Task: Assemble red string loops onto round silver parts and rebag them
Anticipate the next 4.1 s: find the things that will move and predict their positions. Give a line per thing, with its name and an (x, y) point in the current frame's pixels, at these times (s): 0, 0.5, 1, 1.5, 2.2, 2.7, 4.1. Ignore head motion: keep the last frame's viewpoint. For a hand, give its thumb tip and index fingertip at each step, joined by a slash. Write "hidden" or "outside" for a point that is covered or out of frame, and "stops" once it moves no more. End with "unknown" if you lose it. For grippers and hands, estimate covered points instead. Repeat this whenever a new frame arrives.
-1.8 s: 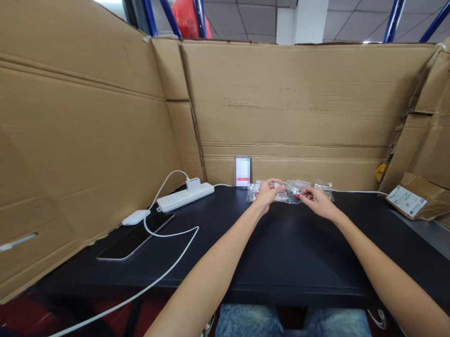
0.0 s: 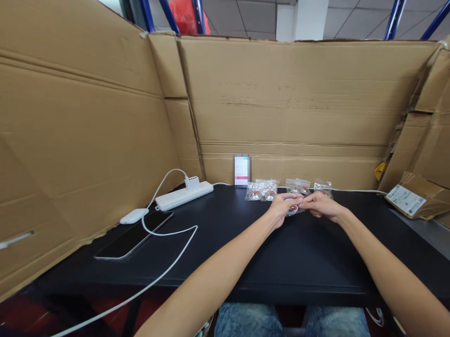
clear zip bag: (293, 206) (289, 197) (294, 202) (294, 203) (290, 205) (289, 207) (291, 211)
silver parts with red loops attached: (293, 209) (289, 197) (295, 203) (295, 205) (290, 208) (289, 210) (292, 212)
left hand: (307, 198)/(303, 197) (295, 186)/(292, 186) (297, 187)/(292, 190) (291, 190)/(291, 191) (286, 194)/(284, 189) (283, 193)/(286, 196) (292, 202)/(292, 204)
right hand: (299, 205)/(300, 211) (297, 194)/(299, 195) (299, 192)/(301, 193) (301, 192)/(297, 188) (297, 195)/(294, 194) (298, 192)/(297, 191) (292, 201)/(291, 203)

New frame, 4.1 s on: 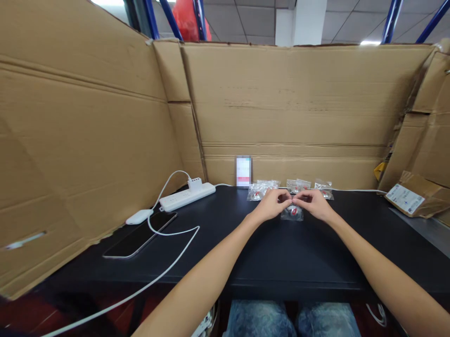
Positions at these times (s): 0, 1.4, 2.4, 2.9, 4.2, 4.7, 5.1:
clear zip bag: (292, 211) (292, 210) (286, 205) (291, 204) (248, 195) stops
silver parts with red loops attached: (292, 212) (293, 211) (286, 207) (291, 205) (248, 196) hidden hidden
left hand: (293, 201)/(292, 204) (290, 201)/(290, 203) (278, 196)/(279, 197) (288, 209)/(287, 203) (244, 194)/(241, 195) (240, 196)/(235, 193) (247, 195)/(246, 191)
right hand: (293, 201)/(292, 203) (296, 201)/(298, 203) (306, 196)/(309, 198) (298, 196)/(301, 195) (299, 198)/(302, 193) (304, 200)/(304, 198) (319, 199)/(319, 193)

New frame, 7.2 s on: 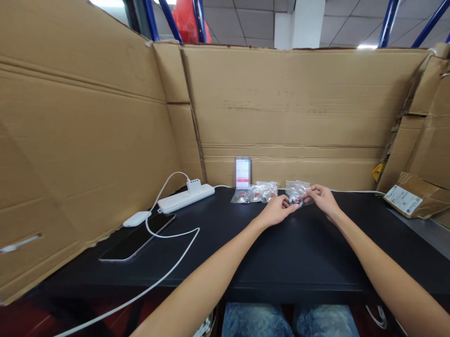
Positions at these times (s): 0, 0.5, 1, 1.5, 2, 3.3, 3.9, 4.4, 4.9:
clear zip bag: (298, 195) (291, 189) (291, 195) (287, 187) (295, 191) (316, 199) (328, 198) stops
round silver disc: hidden (292, 192) (295, 197) (317, 194) hidden hidden (301, 207) (294, 208) (290, 204)
red string loop: hidden hidden hidden (324, 193) hidden hidden (305, 205) (299, 202) (292, 203)
left hand: (297, 206)/(293, 206) (287, 192)/(283, 195) (293, 196)/(287, 202) (284, 188)/(279, 190) (292, 195)/(288, 197) (291, 203)/(291, 206) (301, 210)/(295, 206) (295, 210)/(292, 203) (298, 213)/(297, 202)
right hand: (306, 190)/(307, 194) (300, 193)/(298, 190) (299, 194)/(299, 196) (319, 187)/(318, 190) (298, 194)/(302, 199) (323, 207)/(322, 204) (297, 198)/(297, 204) (291, 203)/(295, 202) (294, 198)/(296, 199)

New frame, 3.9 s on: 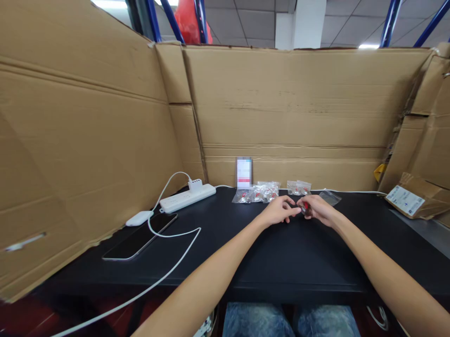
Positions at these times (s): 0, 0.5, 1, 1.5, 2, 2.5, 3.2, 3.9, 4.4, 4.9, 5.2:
round silver disc: (302, 208) (296, 209) (291, 204) (285, 199) (288, 203) (287, 205) (286, 209) (290, 214) (288, 212) stops
red string loop: (307, 205) (300, 202) (293, 203) (303, 208) (301, 203) (299, 197) (302, 211) hidden hidden hidden hidden
left hand: (302, 210)/(296, 206) (297, 210)/(294, 203) (299, 213)/(299, 202) (287, 199)/(287, 195) (295, 201)/(293, 204) (285, 206)/(287, 205) (292, 212)/(292, 208) (300, 219)/(296, 215) (297, 217)/(297, 209) (294, 214)/(293, 209) (293, 213)/(292, 209)
right hand: (298, 199)/(298, 205) (292, 204)/(297, 202) (295, 199)/(297, 200) (298, 209)/(297, 208) (292, 206)/(290, 205) (299, 194)/(301, 196) (303, 212)/(301, 216) (294, 203)/(300, 212) (305, 206)/(305, 208) (304, 207)/(303, 209) (297, 209)/(298, 209)

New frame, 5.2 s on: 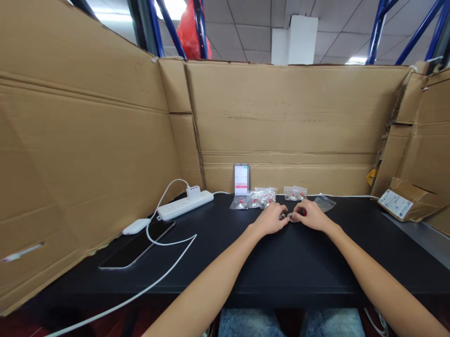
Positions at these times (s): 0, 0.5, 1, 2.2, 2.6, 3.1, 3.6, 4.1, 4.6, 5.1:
red string loop: hidden hidden hidden (305, 212) (305, 211) (305, 211) (291, 210) (292, 210) (294, 210) (295, 211)
left hand: (289, 218)/(288, 214) (286, 218)/(284, 213) (277, 208)/(277, 209) (279, 207)/(278, 210) (281, 208)/(280, 211) (280, 210)/(281, 211) (287, 210)/(284, 212) (291, 212)/(288, 213) (293, 212)/(291, 213) (292, 214)/(293, 215)
right hand: (294, 214)/(294, 214) (293, 218)/(293, 213) (296, 208)/(296, 209) (308, 215)/(306, 217) (309, 214)/(306, 216) (309, 212)/(308, 213) (291, 210)/(291, 211) (291, 212)/(288, 211) (293, 211)/(291, 213) (293, 212)/(291, 215)

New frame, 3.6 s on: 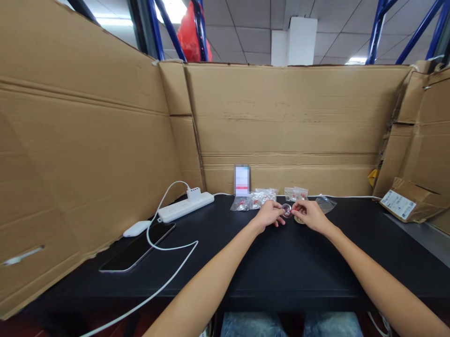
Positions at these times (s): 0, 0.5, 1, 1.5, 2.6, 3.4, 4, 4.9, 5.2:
red string loop: (292, 212) (293, 211) (296, 211) (296, 212) (294, 212) (294, 209) (296, 213) (307, 212) (304, 203)
left hand: (288, 211)/(286, 213) (292, 213)/(290, 214) (295, 213)/(292, 214) (294, 215)/(295, 216) (288, 213)/(288, 214) (286, 212)/(286, 211) (294, 214)/(290, 213) (280, 217)/(280, 217) (281, 218)/(281, 217)
right hand: (292, 211)/(292, 213) (292, 213)/(289, 212) (295, 212)/(292, 214) (294, 213)/(293, 216) (293, 212)/(289, 214) (286, 214)/(286, 206) (286, 218)/(286, 209) (308, 212)/(308, 215) (305, 208)/(301, 208)

